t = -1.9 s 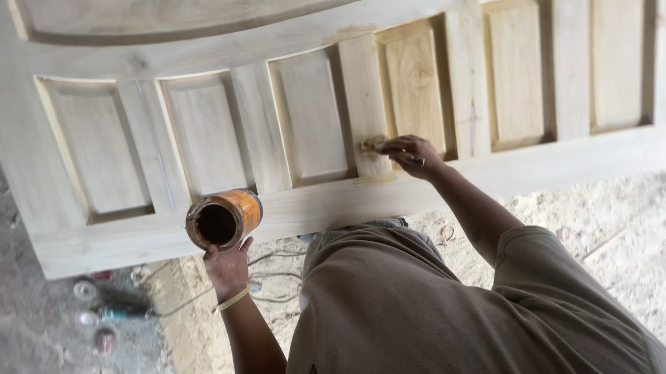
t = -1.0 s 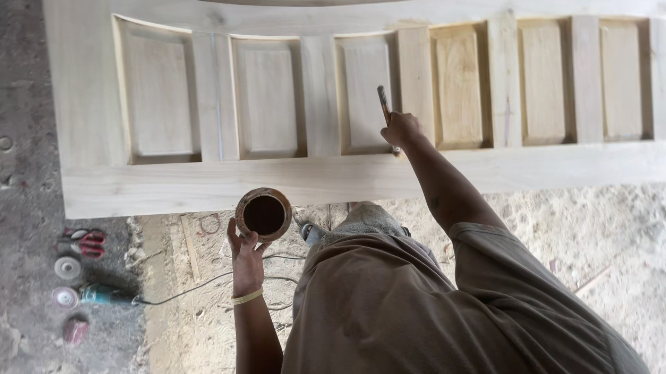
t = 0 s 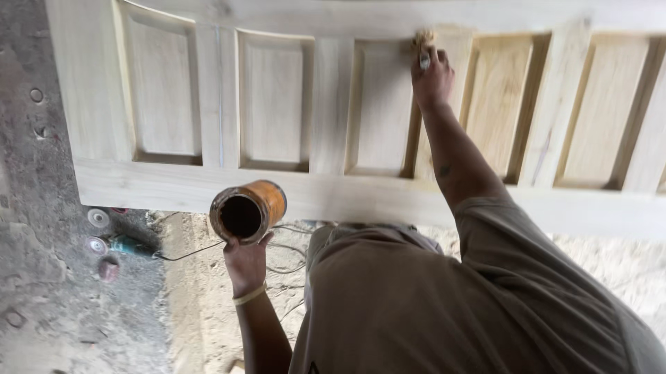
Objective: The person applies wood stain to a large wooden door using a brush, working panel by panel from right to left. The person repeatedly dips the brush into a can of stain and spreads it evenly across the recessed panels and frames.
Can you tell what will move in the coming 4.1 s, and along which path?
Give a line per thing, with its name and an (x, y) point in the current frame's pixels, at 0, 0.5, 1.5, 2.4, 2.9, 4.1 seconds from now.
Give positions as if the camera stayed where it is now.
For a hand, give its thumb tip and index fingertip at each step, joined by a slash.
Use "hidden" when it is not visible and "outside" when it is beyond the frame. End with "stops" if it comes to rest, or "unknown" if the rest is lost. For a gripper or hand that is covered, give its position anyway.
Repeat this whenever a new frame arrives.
orange can of wood stain: (248, 212) (222, 232) (225, 247) (269, 262) (269, 272) (258, 262)
paintbrush: (425, 51) (404, 139) (378, 143) (368, 139) (376, 42) (392, 66)
left hand: (235, 245)/(238, 214) (209, 267)/(213, 225) (214, 281)/(213, 234) (265, 293)/(259, 250) (261, 305)/(258, 270) (247, 291)/(246, 253)
right hand: (417, 62)/(424, 57) (411, 156)/(410, 148) (380, 153)/(380, 148) (364, 147)/(363, 141) (374, 41)/(376, 35) (376, 60)/(378, 59)

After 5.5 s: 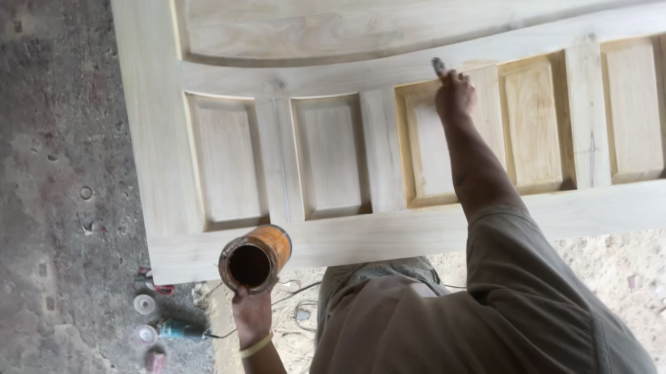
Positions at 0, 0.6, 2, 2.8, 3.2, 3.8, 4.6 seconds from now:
orange can of wood stain: (255, 259) (286, 260) (321, 262) (314, 268) (303, 261) (279, 281) (284, 269)
paintbrush: (443, 75) (423, 102) (426, 185) (431, 90) (416, 161) (439, 143) (435, 89)
left hand: (243, 294)/(243, 257) (277, 292)/(272, 257) (318, 295)/(304, 257) (312, 298)/(300, 269) (302, 288)/(290, 261) (278, 311)/(265, 271) (283, 298)/(273, 262)
right hand: (445, 84)/(447, 79) (424, 114)/(418, 107) (422, 187)/(415, 181) (430, 95)/(426, 92) (414, 164)/(409, 162) (433, 145)/(431, 142) (435, 93)/(432, 86)

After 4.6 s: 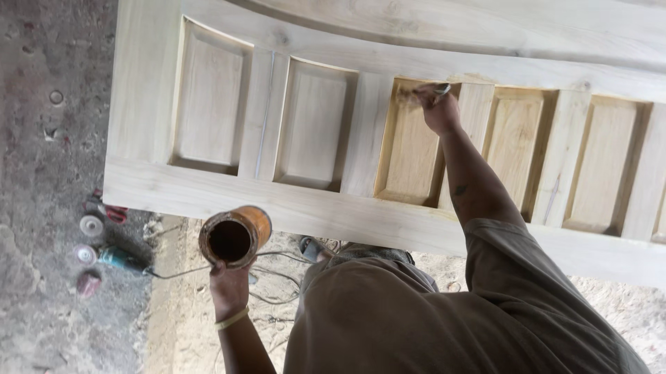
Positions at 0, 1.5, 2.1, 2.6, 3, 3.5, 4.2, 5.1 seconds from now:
orange can of wood stain: (234, 237) (253, 227) (259, 228) (236, 234) (233, 242) (250, 224) (262, 218) (263, 212)
paintbrush: (425, 95) (402, 92) (390, 119) (382, 179) (379, 157) (371, 69) (388, 189) (397, 81)
left hand: (225, 264)/(225, 228) (245, 251)/(237, 221) (251, 252)/(245, 222) (226, 262)/(222, 221) (225, 271)/(221, 228) (244, 250)/(238, 219) (246, 237)/(233, 204) (251, 234)/(242, 202)
right hand: (424, 98)/(422, 90) (396, 97)/(398, 91) (388, 115)/(381, 115) (380, 184)/(376, 175) (376, 163)/(375, 156) (379, 73)/(374, 65) (385, 192)/(378, 185) (395, 86)/(393, 81)

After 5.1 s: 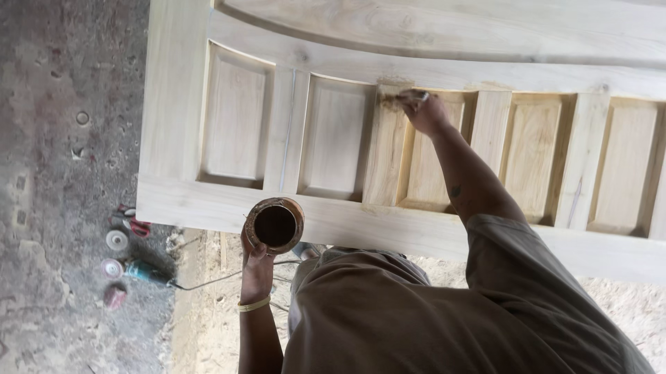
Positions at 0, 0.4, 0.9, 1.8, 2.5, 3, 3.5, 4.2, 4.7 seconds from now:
orange can of wood stain: (275, 225) (276, 233) (277, 212) (298, 210) (310, 190) (317, 184) (304, 184) (281, 225) (266, 221)
paintbrush: (403, 99) (396, 106) (385, 165) (315, 216) (357, 186) (373, 172) (368, 143) (340, 109) (374, 106)
left hand: (264, 247)/(254, 216) (272, 252)/(255, 223) (272, 231)/(250, 211) (312, 233)/(265, 200) (305, 208)/(269, 186) (319, 200)/(275, 182) (297, 202)/(271, 198) (277, 248)/(257, 236) (257, 246)/(243, 229)
right hand: (401, 104)/(399, 99) (393, 105)/(390, 105) (381, 169)/(376, 164) (305, 221)/(318, 206) (381, 180)/(381, 180) (379, 168)/(377, 164) (372, 140)/(368, 134) (342, 116)/(336, 107) (385, 116)/(384, 110)

